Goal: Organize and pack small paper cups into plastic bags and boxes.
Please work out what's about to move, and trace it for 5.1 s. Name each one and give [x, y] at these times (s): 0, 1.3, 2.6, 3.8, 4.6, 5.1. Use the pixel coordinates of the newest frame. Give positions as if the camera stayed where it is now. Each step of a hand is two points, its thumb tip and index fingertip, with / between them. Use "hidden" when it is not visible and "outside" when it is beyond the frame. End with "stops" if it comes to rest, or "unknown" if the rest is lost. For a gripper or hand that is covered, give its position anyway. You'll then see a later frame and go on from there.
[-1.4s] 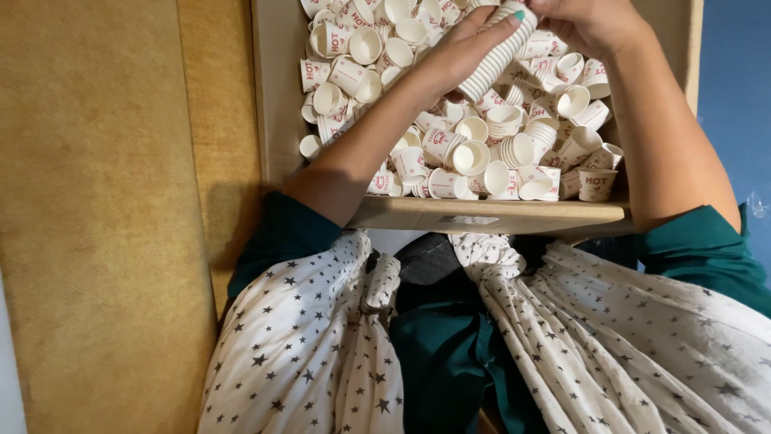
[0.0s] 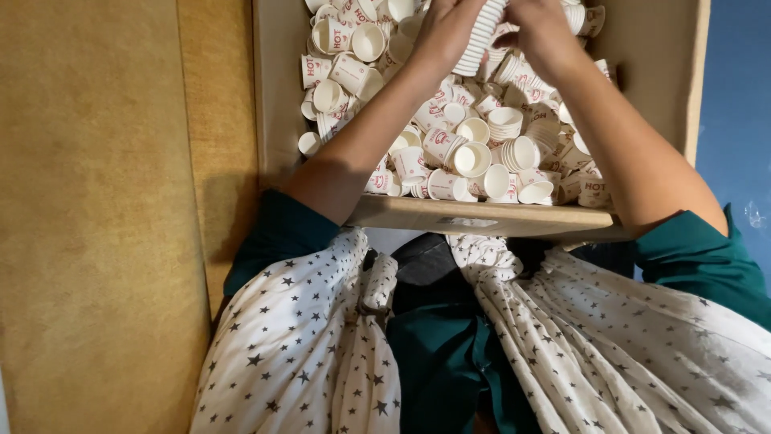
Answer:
tall stack of paper cups: [482, 33] [485, 31] [494, 34] [496, 38] [511, 39] [508, 41]
left hand: outside/[491, 14] outside/[498, 14] outside/[510, 17] outside/[510, 8] outside/[526, 13] [511, 2]/[523, 13]
right hand: [488, 19]/[481, 2] [500, 31]/[498, 12] [479, 66]/[477, 52] [536, 7]/[536, 0] [506, 56]/[514, 14] [532, 44]/[536, 25]

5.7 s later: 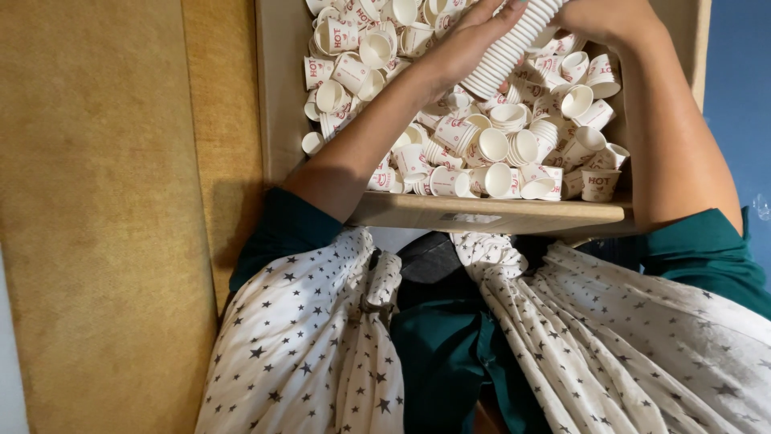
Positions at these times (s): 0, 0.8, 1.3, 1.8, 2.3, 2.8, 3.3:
tall stack of paper cups: [514, 42] [510, 42] [504, 33] [518, 22] [564, 12] outside [754, 95]
left hand: [519, 6]/outside [516, 10]/outside [507, 2]/outside [513, 8]/outside outside outside outside

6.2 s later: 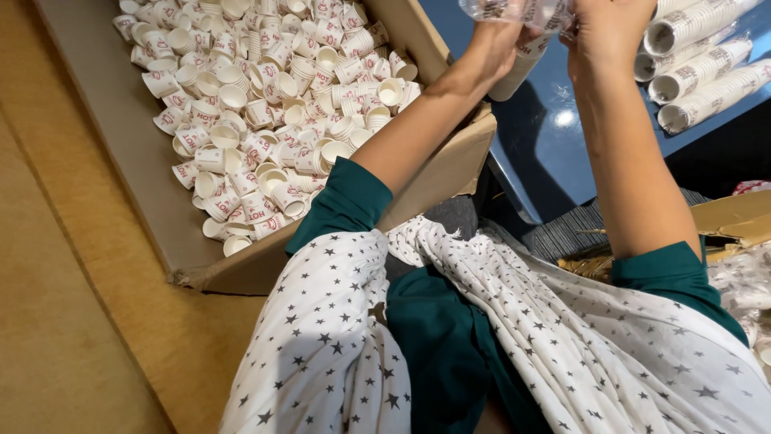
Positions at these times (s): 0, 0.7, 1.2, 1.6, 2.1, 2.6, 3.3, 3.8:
tall stack of paper cups: [523, 58] [523, 58] [523, 58] [546, 53] [524, 46] [531, 35] [515, 90] [530, 46]
clear plastic sleeve bag: [520, 11] [551, 30] [549, 46] [553, 52] [536, 47] [546, 36] [542, 90] [547, 46]
left hand: outside/[537, 9] [529, 5]/[523, 22] [521, 44]/[514, 51] [523, 69]/[518, 73] [508, 32]/[507, 44] [513, 19]/[514, 28] [514, 14]/[523, 43] [560, 69]/[555, 19]

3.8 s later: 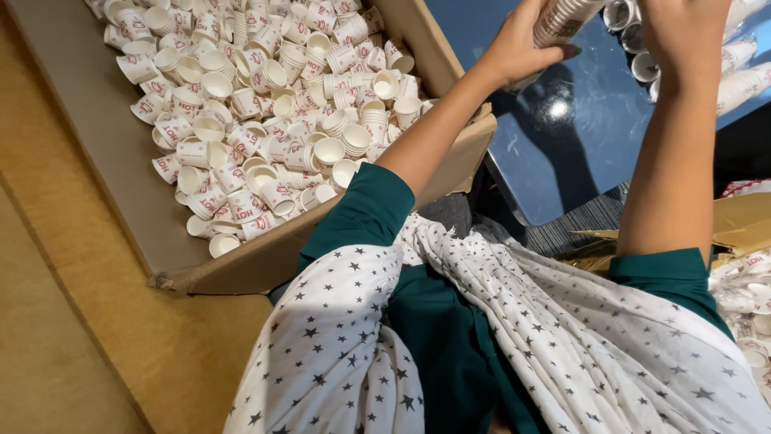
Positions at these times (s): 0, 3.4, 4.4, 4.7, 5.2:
short stack of paper cups: hidden hidden hidden [335, 57] [249, 15]
left hand: [569, 52]/outside [312, 94]/[287, 62] [345, 104]/[318, 68] [361, 88]/[315, 38] [223, 17]/[222, 6]
right hand: outside/[663, 0] [382, 28]/[394, 26] [384, 81]/[377, 53] [339, 72]/[334, 37] [271, 27]/[275, 20]

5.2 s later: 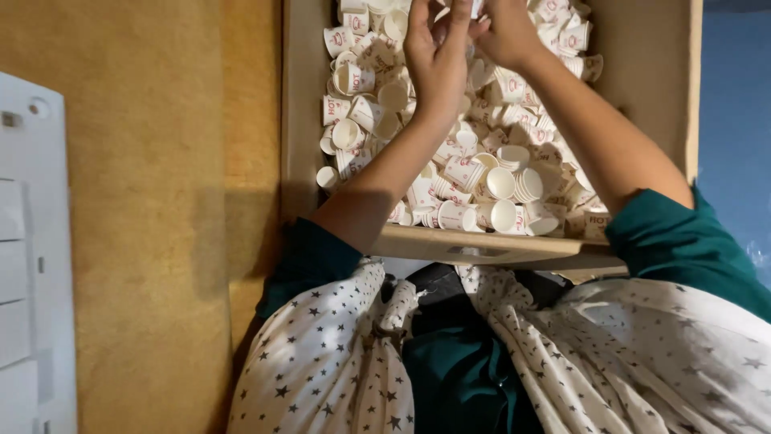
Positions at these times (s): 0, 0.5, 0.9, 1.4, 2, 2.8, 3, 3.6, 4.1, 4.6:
short stack of paper cups: [467, 7] [507, 1] [558, 46] [523, 44] [525, 38] [519, 35] [528, 45] [515, 39] [513, 41] [513, 64]
left hand: [470, 5]/outside [505, 14]/outside [554, 54]/[548, 28] [524, 58]/[516, 25] [511, 56]/[506, 22] [510, 39]/[505, 19] [517, 52]/[514, 30] [514, 50]/[507, 33] [508, 44]/[502, 34] [516, 61]/[515, 43]
right hand: [467, 24]/[472, 18] [454, 81]/[449, 67] [505, 130]/[494, 111] [556, 73]/[566, 37] [568, 33]/[572, 23] [511, 101]/[516, 80] [543, 48]/[556, 40] [574, 26]/[568, 22] [504, 108]/[505, 96] [531, 38]/[546, 7]

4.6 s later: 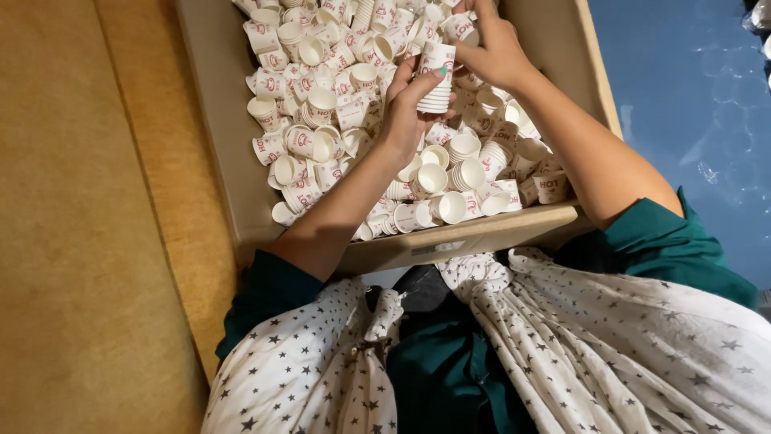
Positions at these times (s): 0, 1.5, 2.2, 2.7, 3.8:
short stack of paper cups: [435, 77] [421, 68] [418, 74] [431, 79] [434, 75]
left hand: [436, 76]/[434, 57] [426, 58]/[427, 65] [423, 62]/[420, 66] [417, 58]/[433, 69] [422, 57]/[435, 77]
right hand: [449, 48]/[456, 17] [457, 18]/[447, 24] [455, 101]/[450, 74] [478, 5]/[465, 28] [469, 71]/[467, 48]

